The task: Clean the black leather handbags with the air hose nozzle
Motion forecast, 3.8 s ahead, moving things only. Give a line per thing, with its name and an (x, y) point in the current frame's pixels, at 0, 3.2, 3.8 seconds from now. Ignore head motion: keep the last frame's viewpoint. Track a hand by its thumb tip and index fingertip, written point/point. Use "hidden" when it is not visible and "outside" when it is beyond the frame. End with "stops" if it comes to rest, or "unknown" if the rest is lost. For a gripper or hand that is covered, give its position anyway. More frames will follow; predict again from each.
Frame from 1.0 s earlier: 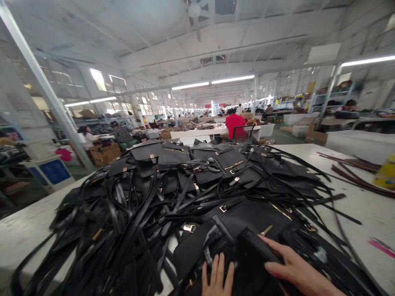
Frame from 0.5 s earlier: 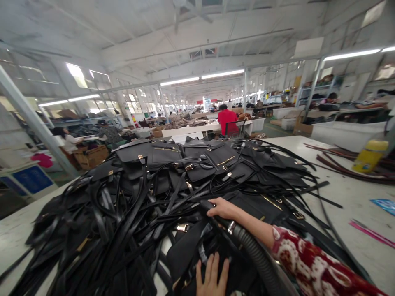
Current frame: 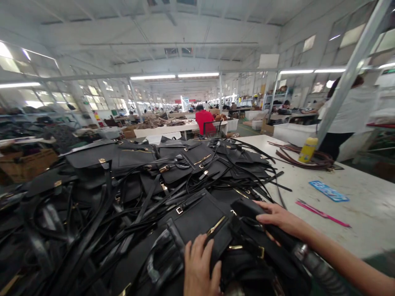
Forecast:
black air hose nozzle: (256, 215) hidden (217, 259)
black leather handbag: (201, 230) (199, 246) (193, 241)
left hand: (211, 262)/(211, 242) (163, 251)/(162, 251) (167, 240)/(171, 251)

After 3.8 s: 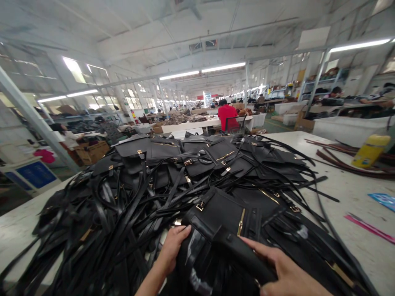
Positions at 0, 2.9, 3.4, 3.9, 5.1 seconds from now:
black air hose nozzle: (242, 253) (344, 275) (376, 290) outside (327, 230)
black leather handbag: (216, 230) (243, 235) (245, 231) (256, 247) (253, 242)
left hand: (193, 225)/(196, 235) (255, 272)/(259, 240) (266, 227)/(273, 228) outside/(318, 293) (298, 264)/(286, 231)
right hand: outside/(238, 242) outside/(343, 263) unknown

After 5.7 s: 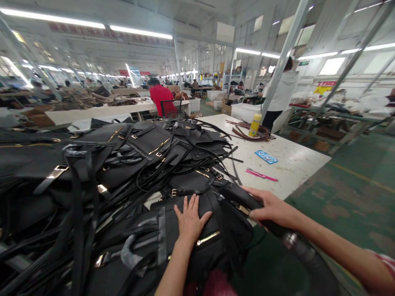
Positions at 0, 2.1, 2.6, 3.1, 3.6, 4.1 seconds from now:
black air hose nozzle: (244, 199) outside (165, 258) (166, 224) (168, 209) (151, 202)
black leather handbag: (188, 234) hidden (181, 244) (179, 246) (178, 245) (174, 245)
right hand: (254, 217)/(239, 189) outside (182, 275)/(158, 254) (169, 237)/(160, 216) (168, 217)/(161, 201) (150, 209)/(144, 203)

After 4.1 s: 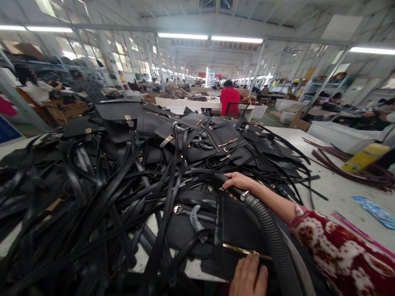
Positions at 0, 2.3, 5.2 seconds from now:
black air hose nozzle: (226, 183) outside hidden
black leather handbag: (235, 230) (208, 225) hidden
left hand: (260, 275)/(263, 269) (194, 240)/(194, 232) unknown
right hand: (225, 187)/(218, 180) outside unknown

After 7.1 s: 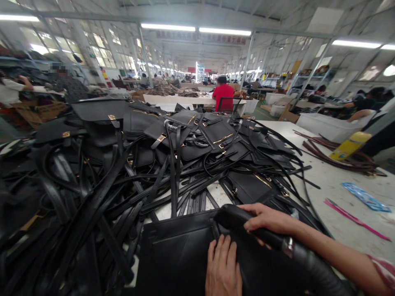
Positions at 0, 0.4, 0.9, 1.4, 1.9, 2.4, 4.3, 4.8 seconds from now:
black air hose nozzle: (239, 220) (229, 210) (200, 234) (150, 272) (154, 289) outside outside (331, 245)
black leather handbag: (207, 255) (207, 254) (207, 277) (221, 273) (219, 295) (226, 294) hidden hidden
left hand: (234, 262)/(238, 246) (238, 266)/(239, 249) (191, 281)/(189, 256) (142, 293)/(139, 275) outside outside unknown
right hand: (248, 229)/(232, 209) (240, 216)/(223, 203) (209, 258)/(193, 217) outside/(141, 264) outside/(156, 260) outside outside/(252, 276) (346, 275)/(331, 232)

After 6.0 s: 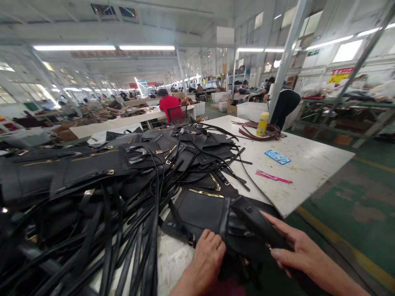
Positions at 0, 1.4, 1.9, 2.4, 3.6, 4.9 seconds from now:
black air hose nozzle: (258, 223) (248, 251) (246, 192) (245, 194) (193, 227) (175, 221)
black leather handbag: (213, 222) (210, 229) (211, 234) (211, 236) (206, 253) (199, 257)
left hand: (221, 249)/(224, 249) (225, 276)/(222, 255) (234, 266)/(230, 252) (247, 264)/(239, 246) (246, 263)/(245, 253) (243, 266)/(238, 253)
right hand: (275, 254)/(261, 212) (274, 282)/(246, 235) (249, 198)/(241, 186) (249, 198)/(241, 188) (200, 233)/(188, 219) (178, 234)/(174, 213)

